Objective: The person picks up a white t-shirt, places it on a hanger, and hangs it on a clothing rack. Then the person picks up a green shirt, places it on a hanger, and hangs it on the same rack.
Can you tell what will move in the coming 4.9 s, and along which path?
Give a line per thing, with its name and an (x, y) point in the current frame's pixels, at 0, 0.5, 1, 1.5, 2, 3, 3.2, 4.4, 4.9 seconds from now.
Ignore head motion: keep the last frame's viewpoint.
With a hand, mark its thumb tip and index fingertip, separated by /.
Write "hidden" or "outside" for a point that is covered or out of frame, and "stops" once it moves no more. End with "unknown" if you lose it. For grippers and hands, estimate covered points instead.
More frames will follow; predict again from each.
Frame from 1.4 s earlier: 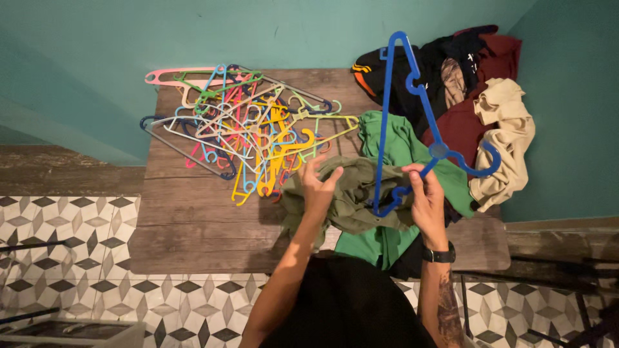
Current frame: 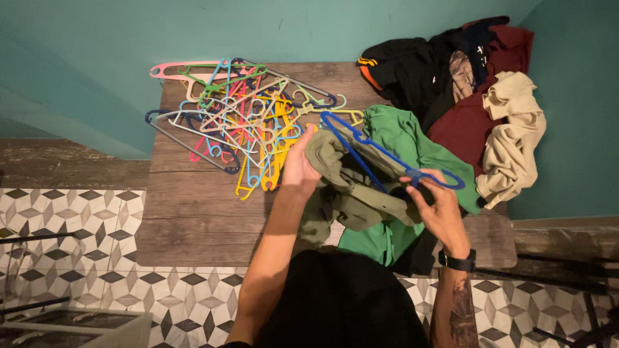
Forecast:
olive green button-up shirt: (353, 193) (352, 197) (350, 198) (352, 198) (353, 201) (365, 197) (359, 193) (346, 193) (344, 183)
blue plastic hanger: (395, 174) (390, 175) (391, 177) (388, 179) (384, 181) (384, 160) (379, 161) (355, 148) (349, 133)
left hand: (307, 128)/(326, 131) (319, 134)/(327, 136) (312, 131)/(321, 136) (322, 137)/(314, 136) (334, 143)/(322, 141) (360, 180)/(355, 173) (357, 167)/(351, 152) (340, 149)/(332, 134) (342, 134)/(326, 113)
right hand: (408, 189)/(404, 179) (411, 182)/(410, 177) (416, 185)/(417, 180) (414, 189)/(418, 182) (410, 188)/(414, 180) (393, 155)/(392, 148) (389, 156)/(389, 150) (404, 162)/(412, 150) (396, 162)/(416, 152)

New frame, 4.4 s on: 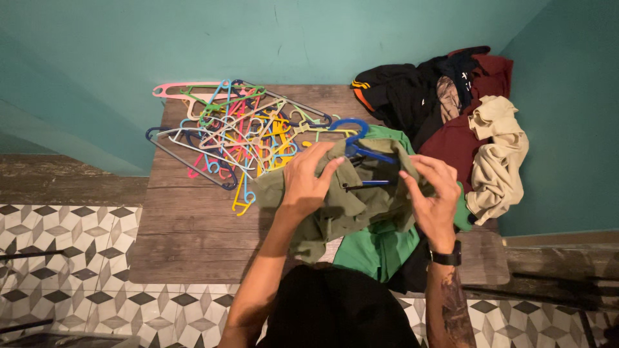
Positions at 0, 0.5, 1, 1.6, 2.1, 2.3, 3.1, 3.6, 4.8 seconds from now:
olive green button-up shirt: (346, 203) (344, 193) (348, 194) (342, 189) (344, 188) (343, 188) (344, 179) (347, 180) (342, 172)
blue plastic hanger: (354, 159) (348, 145) (365, 145) (351, 136) (345, 135) (349, 137) (363, 124) (375, 124) (363, 101)
left hand: (340, 160)/(332, 146) (341, 146)/(326, 125) (348, 181)/(370, 161) (352, 166)/(348, 156) (355, 166)/(348, 155) (357, 172)/(349, 160) (336, 128)/(337, 111) (347, 128)/(348, 113) (359, 143)/(360, 126)
right hand: (403, 173)/(410, 161) (395, 172)/(415, 163) (410, 169)/(416, 165) (390, 184)/(420, 157) (393, 183)/(404, 177) (420, 169)/(425, 156) (413, 149)/(419, 137) (396, 136)/(400, 127) (383, 148)/(392, 143)

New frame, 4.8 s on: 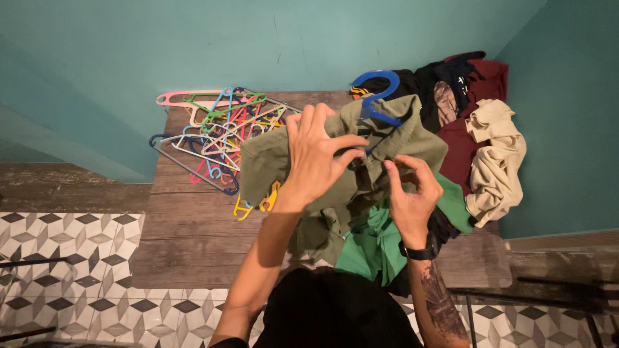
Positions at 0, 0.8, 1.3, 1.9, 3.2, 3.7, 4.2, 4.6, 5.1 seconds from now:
right hand: (389, 162)/(397, 157) (365, 179)/(407, 166) (380, 183)/(386, 179) (394, 170)/(402, 166) (363, 180)/(381, 179) (385, 174)/(383, 164) (367, 174)/(367, 168) (372, 173)/(373, 173) (371, 173)/(374, 166)

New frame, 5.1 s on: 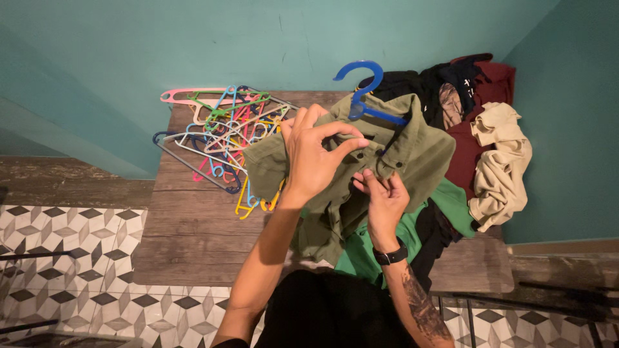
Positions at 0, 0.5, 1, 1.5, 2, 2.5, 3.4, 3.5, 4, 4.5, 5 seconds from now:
blue plastic hanger: (357, 113) (358, 115) (340, 108) (332, 109) (337, 110) (337, 111) (340, 111) (341, 111) (345, 113) (345, 119) (368, 103)
left hand: (367, 145)/(356, 135) (367, 146)/(356, 138) (355, 134)/(342, 128) (348, 133)/(335, 127) (351, 134)/(338, 128) (351, 136)/(339, 130) (353, 136)/(341, 131) (354, 138)/(342, 132) (358, 141)/(346, 135) (343, 152)/(335, 142) (326, 139)/(321, 93)
right hand: (369, 173)/(372, 166) (359, 165)/(370, 181) (370, 165)/(377, 173) (363, 175)/(366, 169) (364, 173)/(374, 179) (368, 175)/(370, 174) (374, 175)/(375, 178) (376, 176)/(380, 176) (383, 174)/(392, 178) (396, 158)/(405, 139) (416, 137)/(424, 126)

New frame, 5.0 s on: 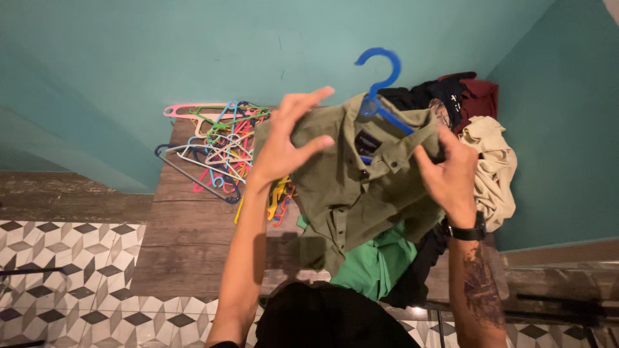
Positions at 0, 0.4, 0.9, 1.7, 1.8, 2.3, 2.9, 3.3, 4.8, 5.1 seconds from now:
olive green button-up shirt: (358, 184) (372, 172) (375, 167) (392, 190) (389, 192) (390, 194) (387, 198) (395, 216) (493, 287) (536, 308)
blue plastic hanger: (370, 112) (413, 98) (428, 93) (401, 127) (402, 132) (397, 136) (391, 142) (398, 167) (554, 261) (618, 286)
left hand: (330, 146)/(325, 102) (290, 115)/(288, 105) (302, 65)/(299, 63) (362, 129)/(363, 115) (364, 133)/(364, 119) (362, 138)/(360, 125) (354, 141)/(356, 129) (353, 153)/(357, 146) (506, 219)/(504, 215) (568, 228)/(564, 223)
right hand: (417, 145)/(425, 134) (458, 132)/(467, 127) (472, 127)/(480, 119) (491, 144)/(467, 138) (473, 143)/(460, 137) (465, 133)/(460, 124) (438, 182)/(459, 143) (448, 205)/(475, 174) (596, 310)/(613, 302) outside

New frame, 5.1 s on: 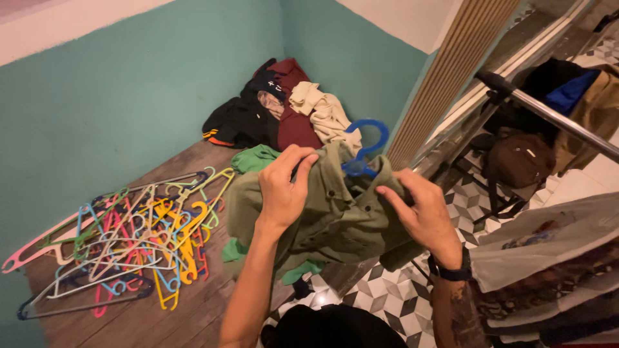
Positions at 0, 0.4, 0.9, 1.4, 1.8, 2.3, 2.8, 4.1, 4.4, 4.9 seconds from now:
olive green button-up shirt: (334, 213) (398, 193) (480, 189) (472, 218) (446, 234) (442, 237) (446, 239) (426, 228) (421, 224) (415, 225)
blue plastic hanger: (355, 171) (476, 121) (618, 135) (544, 182) (530, 210) (538, 228) (489, 214) (473, 199) (459, 194) (418, 162)
left hand: (314, 155)/(311, 153) (336, 134)/(324, 118) (324, 105)/(319, 97) (399, 151)/(404, 132) (367, 172)/(366, 171) (356, 161)/(359, 165) (416, 191)/(416, 177) (398, 174)/(398, 170) (414, 179)/(414, 173) (378, 155)/(377, 149)
right hand: (382, 188)/(388, 175) (503, 147)/(517, 152) outside (568, 213)/(589, 221) (555, 240)/(573, 245) (556, 259)/(577, 262) (512, 243)/(532, 242) (504, 232)/(513, 223) (491, 227)/(504, 217) (527, 263)/(534, 259)

